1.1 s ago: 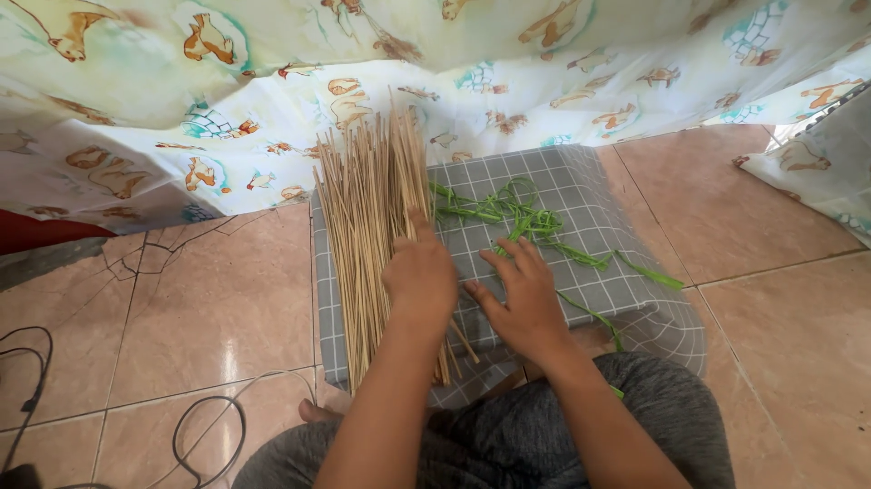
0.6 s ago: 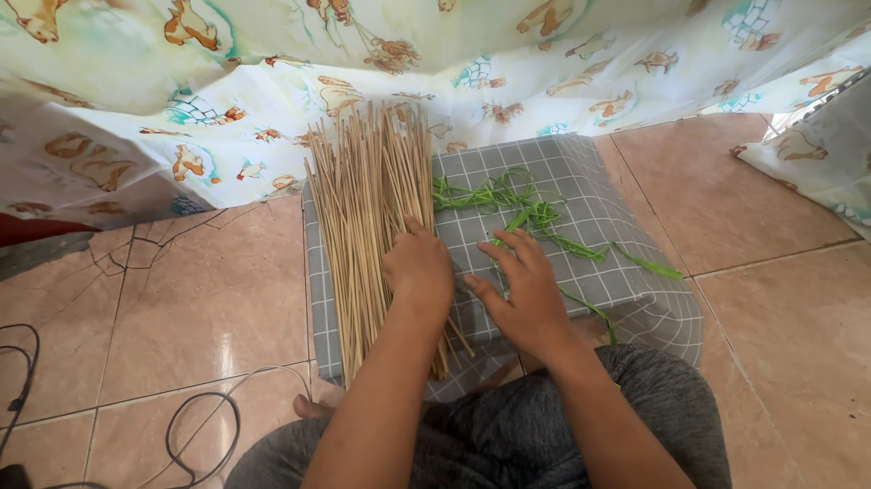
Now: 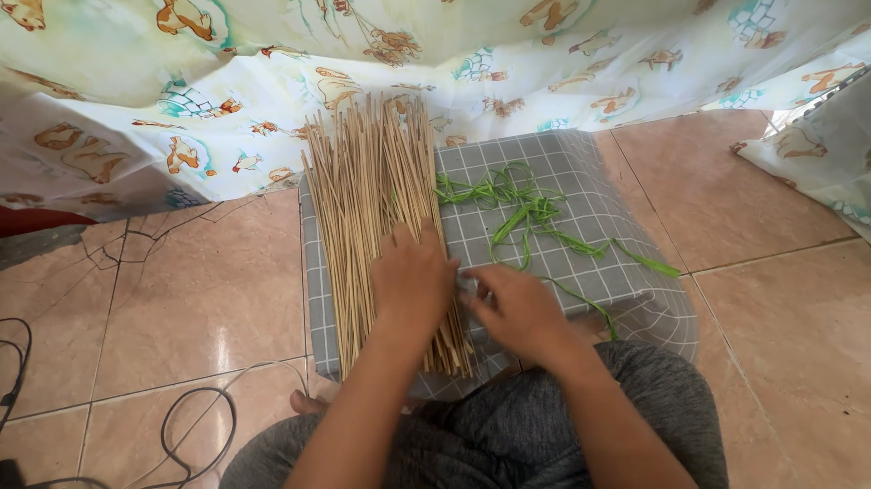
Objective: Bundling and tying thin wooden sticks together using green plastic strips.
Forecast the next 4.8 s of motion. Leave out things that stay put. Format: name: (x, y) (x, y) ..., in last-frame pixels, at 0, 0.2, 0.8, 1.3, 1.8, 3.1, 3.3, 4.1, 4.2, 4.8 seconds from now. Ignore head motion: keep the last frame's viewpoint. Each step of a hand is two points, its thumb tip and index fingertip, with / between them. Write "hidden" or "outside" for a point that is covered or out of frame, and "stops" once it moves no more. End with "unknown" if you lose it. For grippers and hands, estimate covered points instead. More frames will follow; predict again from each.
handful of thin wooden sticks: hidden hidden hidden (347, 256) (354, 249) (383, 245) (462, 247) (559, 187) (554, 185) (566, 177)
left hand: (453, 264)/(421, 226) (435, 290)/(414, 253) (356, 281)/(329, 272) (376, 286)/(347, 284) (365, 283)/(341, 267) (411, 289)/(375, 262) (488, 345)/(449, 277) (509, 291)/(513, 273) (507, 285)/(511, 261) (507, 294)/(507, 257)
right hand: (469, 298)/(465, 275) (463, 310)/(455, 288) (454, 297)/(447, 276) (452, 301)/(446, 277) (453, 301)/(448, 276) (459, 284)/(457, 264) (488, 283)/(459, 238) (454, 271)/(460, 227) (450, 280)/(459, 228) (453, 266)/(461, 229)

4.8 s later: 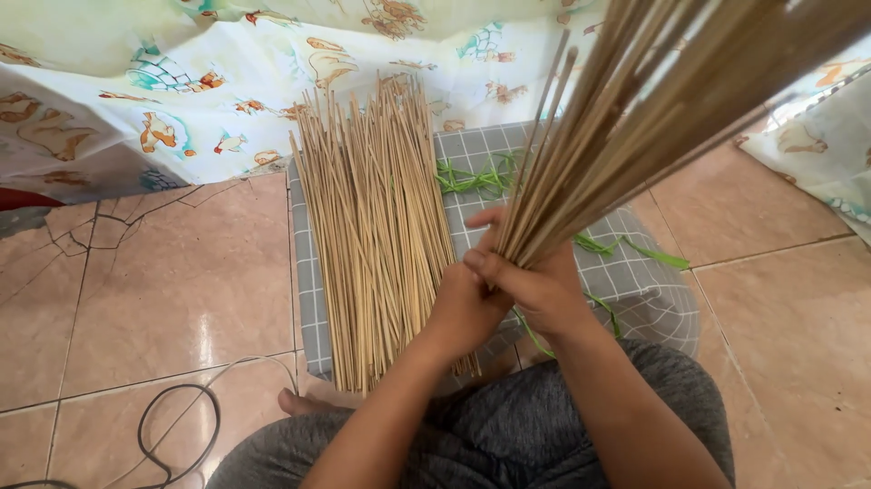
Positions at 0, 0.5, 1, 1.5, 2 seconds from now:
handful of thin wooden sticks: (585, 163) (604, 170) (596, 176) (599, 186) (614, 170)
left hand: (515, 285)/(516, 247) (511, 294)/(510, 297) (549, 322)/(533, 343) (554, 356)/(545, 363) (323, 270)/(306, 273)
right hand: (464, 257)/(472, 217) (476, 248)/(475, 229) (568, 228)/(543, 167) (524, 266)/(504, 246) (542, 236)/(528, 222)

